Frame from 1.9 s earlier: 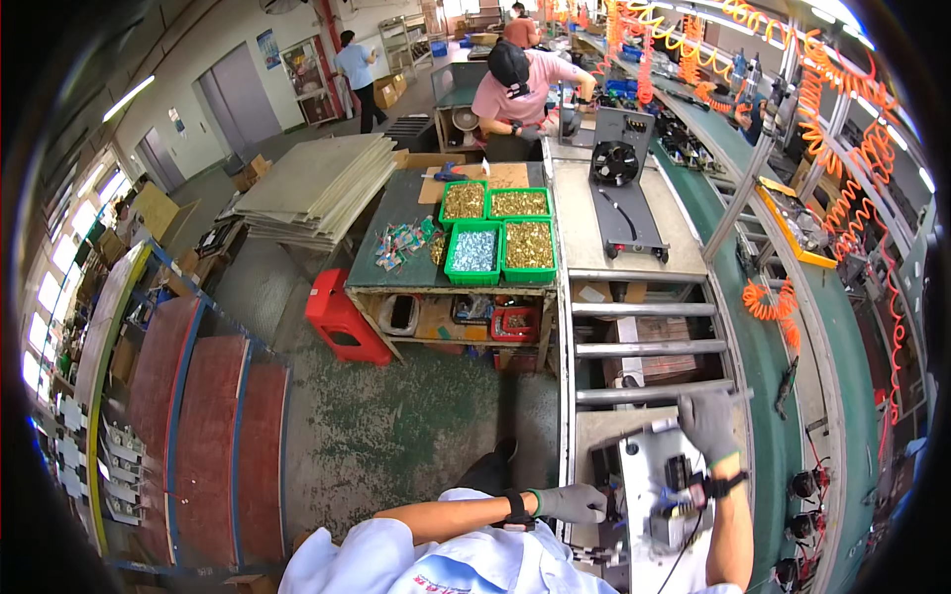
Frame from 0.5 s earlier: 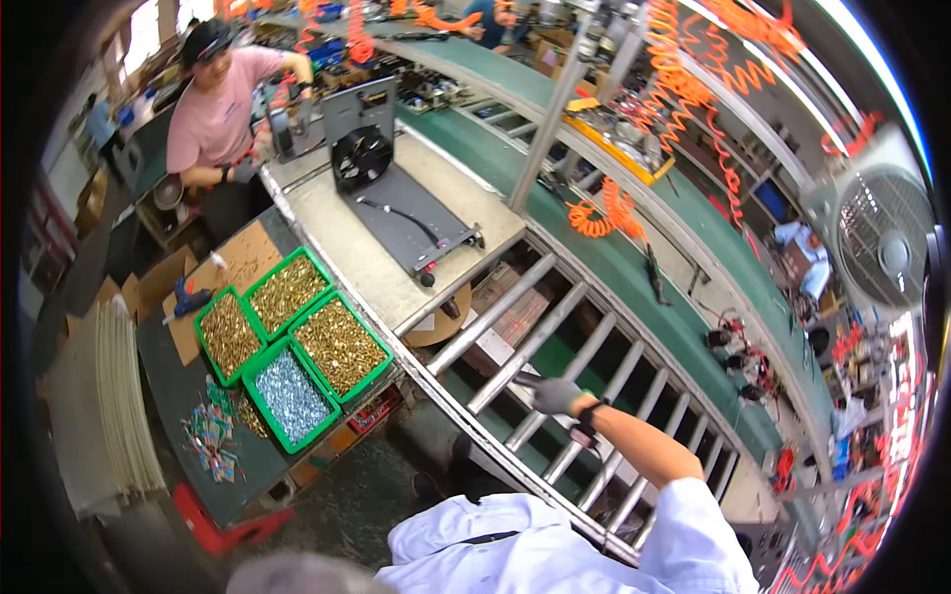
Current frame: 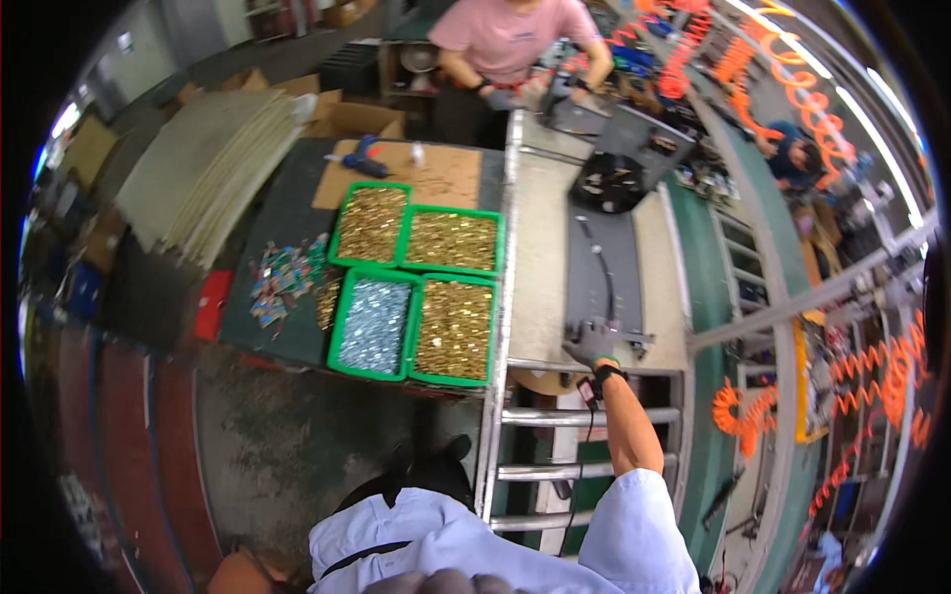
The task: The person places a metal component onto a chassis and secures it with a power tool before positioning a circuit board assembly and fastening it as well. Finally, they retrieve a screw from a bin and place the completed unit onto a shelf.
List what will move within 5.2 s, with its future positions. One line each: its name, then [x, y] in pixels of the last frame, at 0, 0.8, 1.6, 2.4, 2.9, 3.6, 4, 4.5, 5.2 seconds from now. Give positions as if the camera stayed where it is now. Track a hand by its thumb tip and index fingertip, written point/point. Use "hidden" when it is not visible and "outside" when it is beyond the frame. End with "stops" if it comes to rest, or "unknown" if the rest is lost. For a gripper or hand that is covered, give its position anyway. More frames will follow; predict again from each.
grey metal chassis with black fan and cable: [609, 238] [616, 340] [590, 551] [590, 576] [588, 569] [548, 568] [547, 548] outside outside
beige pallet board: [572, 267] [584, 357] [580, 524] [587, 567] stops
left hand: outside [395, 459]/[396, 452] [532, 537]/[546, 518] [555, 528]/[562, 513] [567, 520]/[566, 506] [588, 532]/[599, 521] [569, 521]/[575, 498] outside outside
right hand: [568, 348]/[585, 322] [541, 466]/[569, 443] outside outside outside outside outside/[338, 590] outside outside

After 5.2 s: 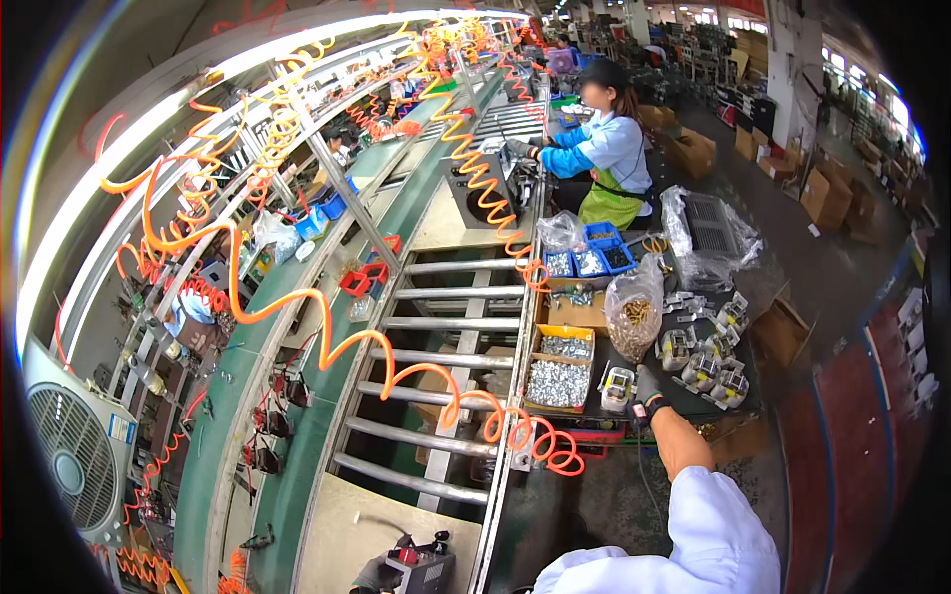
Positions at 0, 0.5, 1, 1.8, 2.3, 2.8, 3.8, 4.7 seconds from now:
grey metal chassis with black fan and cable: [416, 575] outside outside outside stops
metal coil transformer: [617, 388] [633, 415] [429, 557] [363, 590] outside outside [367, 580] [373, 572]
left hand: [384, 551]/[400, 562] [374, 584]/[370, 574] outside outside outside outside [396, 582]/[371, 591] [392, 569]/[378, 581]
right hand: [638, 364]/[630, 375] [641, 391]/[644, 396] [440, 528]/[444, 518] [354, 584]/[370, 582] [388, 557]/[387, 546] [395, 556]/[374, 554] [378, 569]/[386, 558] [370, 529]/[362, 524]

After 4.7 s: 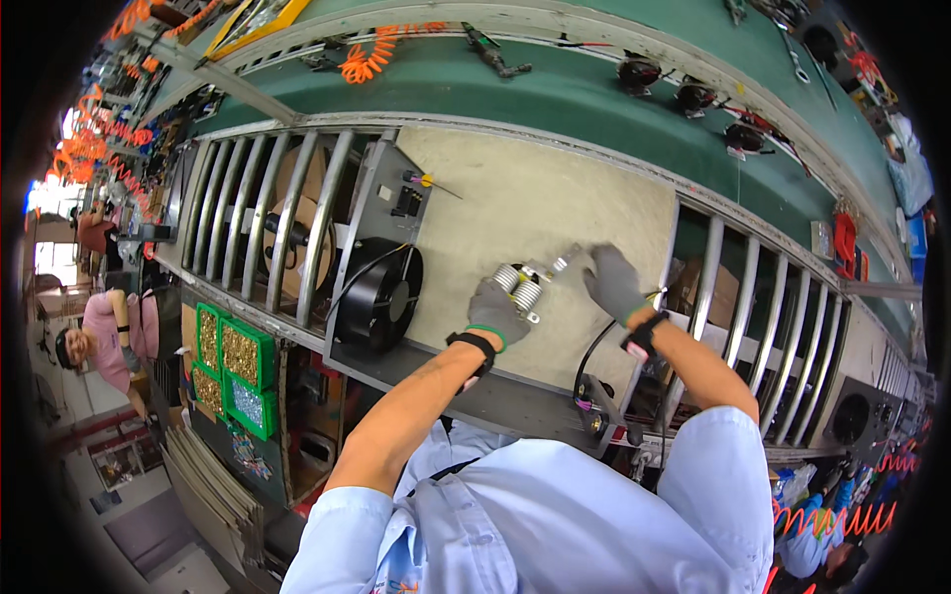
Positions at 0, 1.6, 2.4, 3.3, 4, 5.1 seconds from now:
grey metal chassis with black fan and cable: [438, 364] [438, 364] [414, 335] [395, 321] [408, 330] [415, 327]
metal coil transformer: [520, 290] [534, 312] stops
left hand: [529, 317]/[502, 283] [258, 378]/[250, 372] [264, 390]/[261, 384] [248, 356]/[242, 347] [254, 357]/[249, 348] [278, 432]/[272, 434]
right hand: [588, 276]/[592, 259] [487, 440]/[494, 430] [441, 373]/[452, 354] [422, 363]/[432, 359] [429, 358]/[441, 356] [445, 339]/[456, 328]

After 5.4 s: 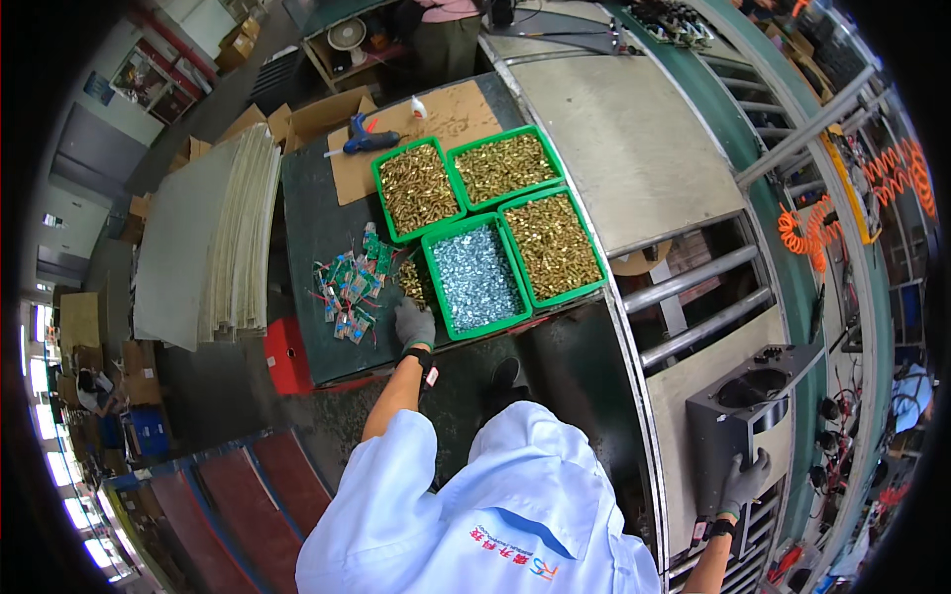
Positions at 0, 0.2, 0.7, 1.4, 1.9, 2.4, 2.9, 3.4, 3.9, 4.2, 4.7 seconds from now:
grey metal chassis with black fan and cable: [736, 431] [734, 462] stops
handful of brass screws: hidden hidden [414, 313] [414, 324] [411, 319] [412, 320] [473, 299] [633, 438] [675, 490] [687, 487] [685, 492]
handful of silver nuts: hidden hidden hidden [480, 298] [482, 292] [513, 318] [611, 452] [678, 509] [685, 503] stops
left hand: [427, 308]/[412, 304] [428, 311]/[416, 306] [429, 312]/[424, 309] [419, 316]/[422, 315] [398, 306]/[417, 306] [394, 305]/[420, 302] [475, 292]/[481, 295] [624, 434]/[623, 431] [662, 484]/[664, 481] [671, 486]/[675, 482] [672, 482]/[671, 472]
right hand: [742, 455]/[760, 449] [722, 403]/[740, 390] [494, 317]/[492, 304] [483, 287]/[477, 289] [491, 281]/[481, 279] [518, 314]/[512, 308] [615, 447]/[615, 441] [672, 509]/[673, 504] [671, 538]/[677, 536] [632, 583]/[627, 588] [603, 580]/[597, 582]

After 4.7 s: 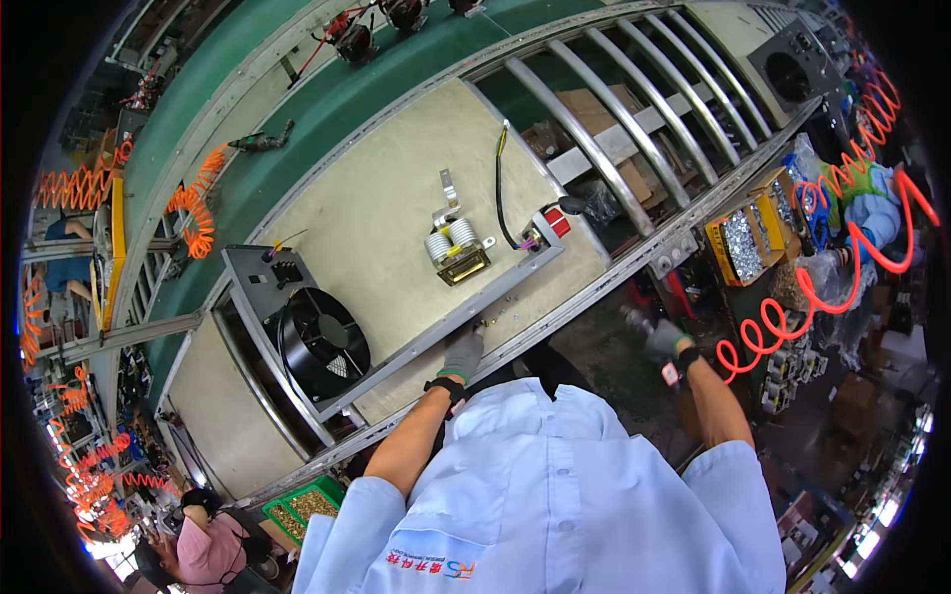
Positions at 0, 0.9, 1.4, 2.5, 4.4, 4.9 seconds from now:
metal coil transformer: [456, 249] [456, 249] [456, 249] [458, 248] [473, 268] [468, 271]
pneumatic screwdriver with orange hose: [648, 327] [611, 387] [600, 378] [556, 332] [556, 349] [549, 346]
left hand: [484, 326]/[477, 319] [573, 330]/[581, 335] [543, 324]/[548, 322] [439, 220]/[446, 214] [507, 272]/[505, 273] [500, 280]/[499, 280]
right hand: [647, 342]/[655, 339] [616, 420]/[624, 402] [600, 412]/[609, 393] [559, 362]/[569, 349] [545, 363]/[557, 351] [541, 364]/[554, 352]

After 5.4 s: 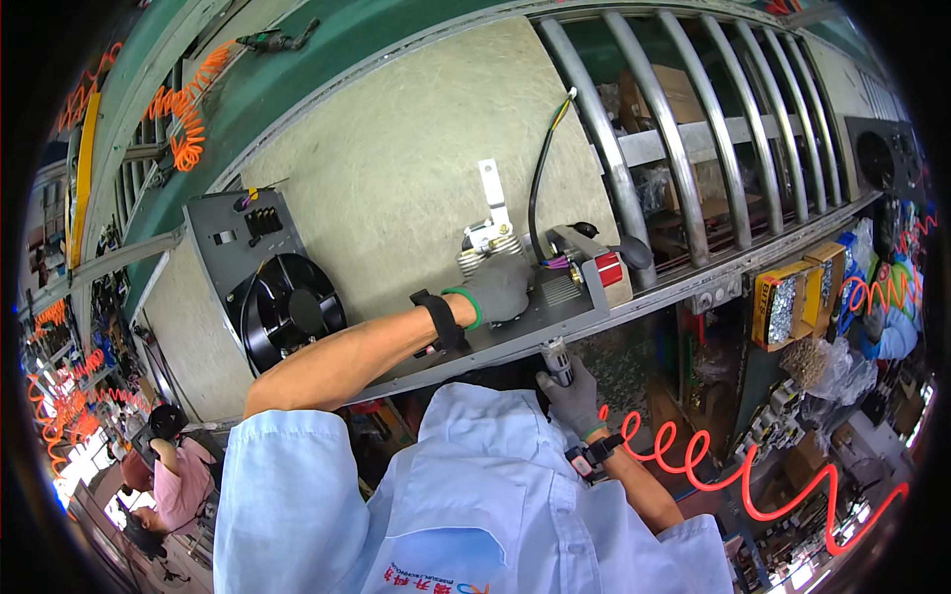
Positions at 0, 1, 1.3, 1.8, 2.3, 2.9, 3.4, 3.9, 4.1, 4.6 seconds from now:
metal coil transformer: [490, 252] [496, 270] [510, 272] [517, 272] [515, 267] [508, 260] [501, 252] stops
pneumatic screwdriver with orange hose: [559, 364] [572, 364] [568, 366] [567, 365] [564, 359] [641, 414] [633, 495] [682, 449] [626, 436] [583, 424]
left hand: [517, 289]/[527, 286] [543, 205]/[509, 228] [539, 210]/[522, 218] [530, 204]/[513, 209] [527, 205]/[512, 207] [560, 137]/[645, 172] [644, 356]/[642, 344] [528, 296]/[533, 283] [525, 290]/[527, 281] [502, 311]/[498, 296]
right hand: [542, 376]/[556, 364] [555, 379]/[569, 365] [554, 378]/[566, 367] [551, 376]/[564, 371] [547, 373]/[562, 369] [593, 459]/[604, 424] [604, 525]/[600, 486] [650, 472]/[659, 460] [609, 469]/[622, 454] [572, 456]/[589, 441]

